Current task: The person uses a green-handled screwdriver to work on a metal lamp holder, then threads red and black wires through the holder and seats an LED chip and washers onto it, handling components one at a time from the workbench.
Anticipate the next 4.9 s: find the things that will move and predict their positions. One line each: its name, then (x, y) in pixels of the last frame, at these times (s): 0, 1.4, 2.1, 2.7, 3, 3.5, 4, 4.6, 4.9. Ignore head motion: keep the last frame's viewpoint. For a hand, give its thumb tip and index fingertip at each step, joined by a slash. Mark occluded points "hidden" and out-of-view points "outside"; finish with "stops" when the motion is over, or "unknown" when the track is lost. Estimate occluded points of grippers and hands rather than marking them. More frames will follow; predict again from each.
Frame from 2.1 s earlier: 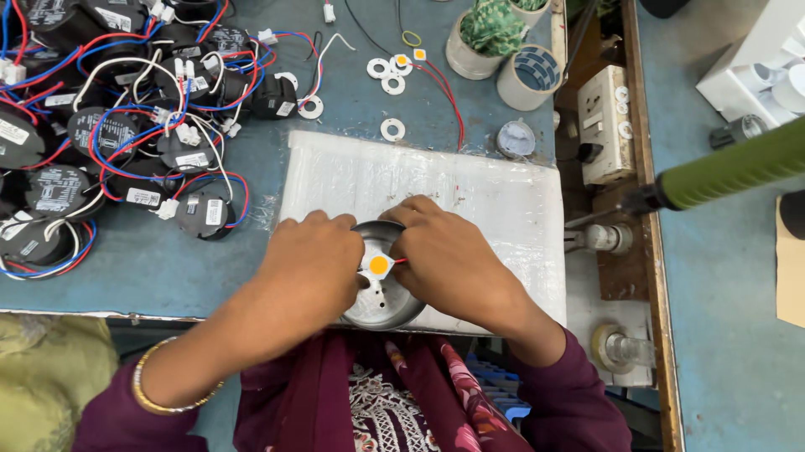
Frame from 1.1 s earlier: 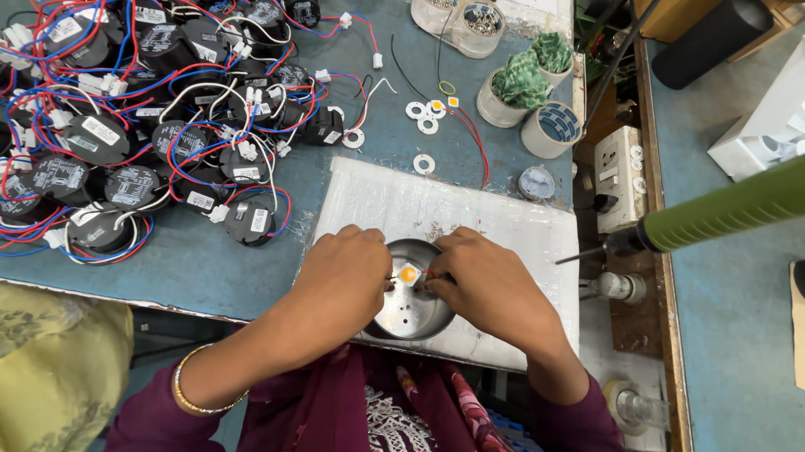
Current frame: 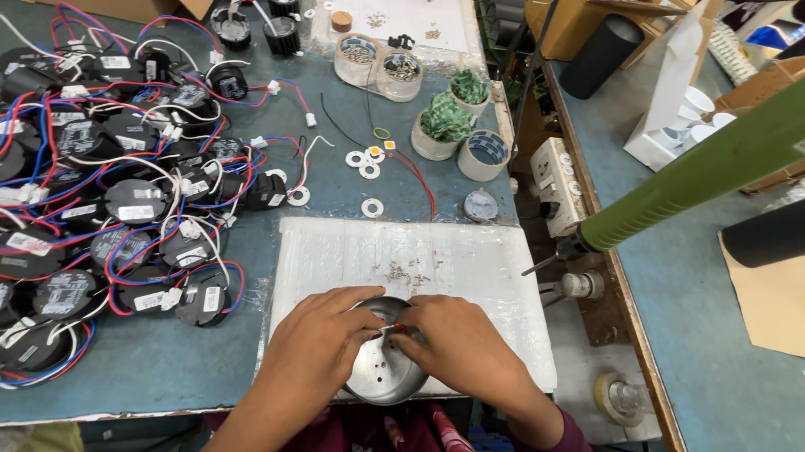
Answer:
LED chip with red and black wires: (386, 329) (383, 327) (377, 326) (374, 334) (372, 337) (374, 338) (375, 336) (376, 330) (377, 328)
left hand: (370, 334)/(376, 324) (366, 337)/(365, 327) (361, 337)/(366, 325) (354, 346)/(365, 333) (350, 351)/(364, 336) (353, 352)/(363, 340) (355, 349)/(367, 336) (356, 343)/(367, 330) (358, 341)/(366, 328)
right hand: (398, 342)/(404, 333) (402, 331)/(402, 325) (396, 332)/(398, 329) (498, 267)/(507, 229) (496, 240)/(512, 207) (493, 215)/(492, 209) (491, 213)/(490, 206) (505, 210)/(501, 209) (501, 214)/(499, 210)

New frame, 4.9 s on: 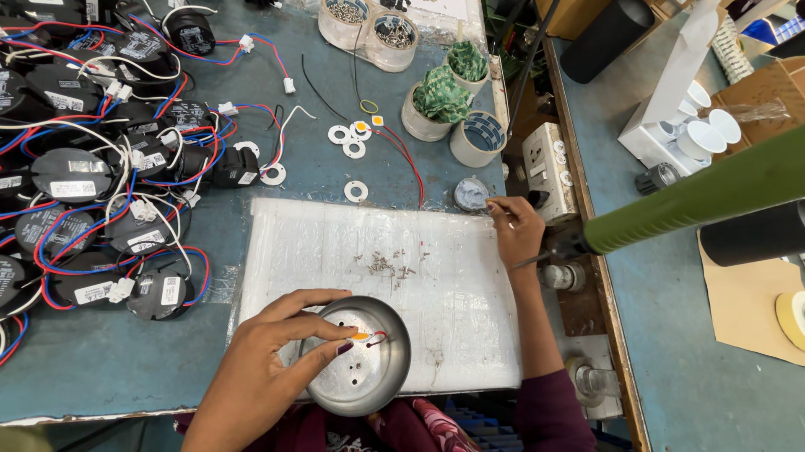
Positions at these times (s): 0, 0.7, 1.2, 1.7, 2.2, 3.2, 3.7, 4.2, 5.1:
LED chip with red and black wires: (360, 335) (359, 333) (361, 335) (363, 333) (360, 331) (357, 321) (351, 320) (350, 320) (351, 340)
small flat paste applicator: (483, 201) (487, 201) (488, 213) (488, 200) (461, 221) (381, 326) (371, 322) (376, 322) (483, 200)
left hand: (338, 350)/(348, 335) (341, 345)/(348, 333) (341, 349)/(352, 333) (343, 347)/(353, 332) (343, 346)/(353, 330) (340, 333)/(344, 341) (333, 323)/(345, 341) (335, 323)/(345, 339) (328, 351)/(347, 340)
right hand: (492, 206)/(491, 201) (506, 201)/(501, 198) (509, 208)/(502, 206) (505, 203)/(500, 197) (480, 224)/(472, 223) (403, 346)/(403, 340) (406, 353)/(383, 341) (431, 352)/(401, 337) (491, 202)/(490, 199)

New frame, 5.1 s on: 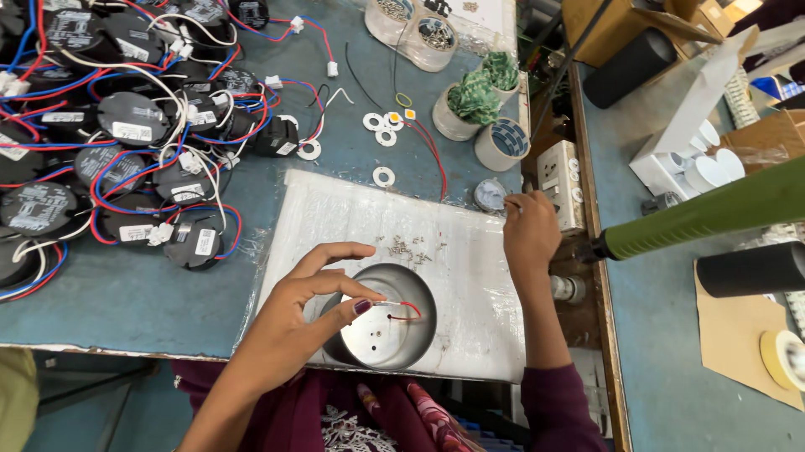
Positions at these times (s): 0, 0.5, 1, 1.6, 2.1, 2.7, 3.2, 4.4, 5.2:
LED chip with red and black wires: (381, 303) (383, 299) (381, 309) (383, 300) (385, 307) (388, 305) (393, 305) (393, 309) (388, 321)
left hand: (360, 309)/(377, 303) (363, 308)/(377, 300) (359, 323)/(350, 307) (348, 317)/(351, 307) (353, 305)/(364, 288) (359, 305)/(366, 284) (370, 308)/(377, 283) (393, 308)/(390, 282) (381, 323)/(368, 305)
right hand: (510, 204)/(509, 201) (482, 233)/(477, 226) (412, 318)/(409, 303) (410, 309)/(409, 294) (405, 320)/(403, 312) (405, 314)/(404, 309) (404, 317)/(402, 306) (407, 312)/(406, 302) (425, 374)/(399, 325)

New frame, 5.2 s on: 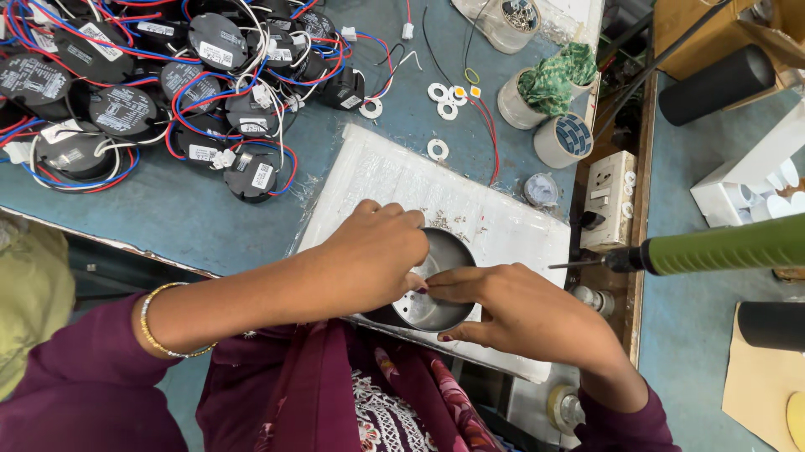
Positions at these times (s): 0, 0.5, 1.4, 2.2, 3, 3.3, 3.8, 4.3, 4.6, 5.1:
LED chip with red and black wires: (421, 286) hidden hidden (411, 287) hidden hidden hidden hidden (403, 283) (398, 284)
left hand: (413, 287)/(404, 267) (408, 277)/(418, 264) (401, 274)/(409, 261) (391, 278)/(401, 264) (410, 285)/(414, 261) (413, 280)/(416, 261) (407, 284)/(413, 259) (410, 291)/(414, 267) (369, 332)/(411, 229) (384, 339)/(400, 230)
right hand: (450, 343)/(431, 292) (441, 352)/(439, 288) (433, 350)/(441, 295) (433, 339)/(436, 304) (424, 351)/(435, 303) (418, 351)/(438, 304) (415, 355)/(438, 302) (430, 347)/(423, 296) (443, 352)/(402, 280) (488, 291)/(457, 234)

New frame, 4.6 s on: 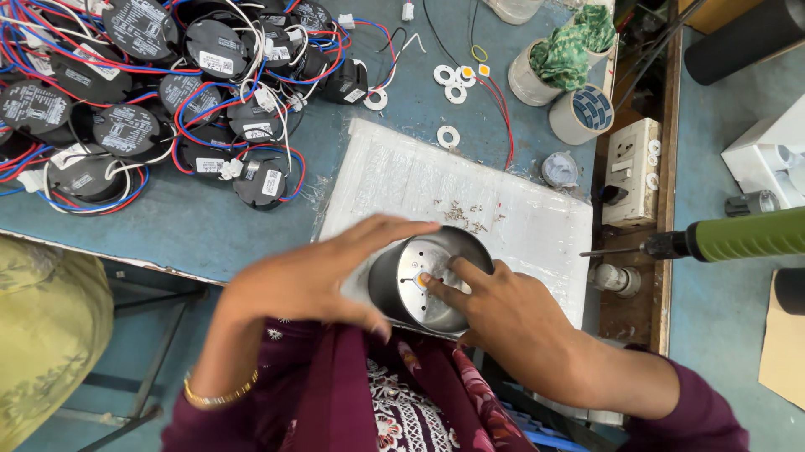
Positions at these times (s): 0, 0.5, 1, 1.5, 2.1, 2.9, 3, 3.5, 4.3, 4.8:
round metal lamp housing: (434, 280) (433, 281) (437, 287) (437, 287) (437, 287) (428, 283) (429, 283) (387, 274) (387, 274) (421, 288)
LED chip with red and black wires: (423, 280) (418, 281) hidden hidden hidden (416, 280) (416, 281) (386, 283) (386, 283) (410, 283)
white plastic ring washer: (444, 74) (444, 74) (444, 74) (444, 74) (444, 74) (442, 74) (441, 74) (417, 112) (381, 170) (474, 211)
left hand: (392, 336)/(428, 227) (407, 337)/(416, 226) (434, 286)/(441, 276) (437, 294)/(440, 281) (435, 297)/(439, 285) (404, 340)/(398, 224) (402, 338)/(406, 232) (407, 308)/(398, 219) (393, 307)/(384, 221) (399, 340)/(400, 234)
right hand: (468, 346)/(422, 276) (513, 289)/(476, 230) (478, 145)/(465, 153) (488, 141)/(476, 150) (461, 154)/(467, 135) (436, 85)/(438, 71) (435, 80)/(437, 75) (419, 84)/(423, 81) (381, 188)/(388, 158) (475, 243)/(485, 192)

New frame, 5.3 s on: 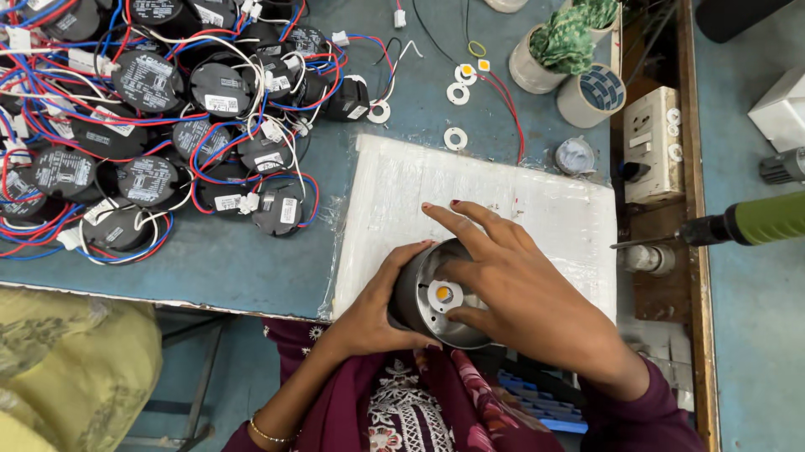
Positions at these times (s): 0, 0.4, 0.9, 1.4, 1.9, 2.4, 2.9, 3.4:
left hand: (434, 348)/(426, 243) (435, 308)/(452, 269) (449, 299)/(458, 273) (440, 298)/(451, 278) (442, 298)/(451, 282) (441, 297)/(449, 284) (436, 286)/(446, 278) (448, 279)/(452, 275)
right hand: (459, 322)/(449, 279) (525, 240)/(520, 225) (508, 236)/(508, 225) (506, 237)/(504, 226) stops

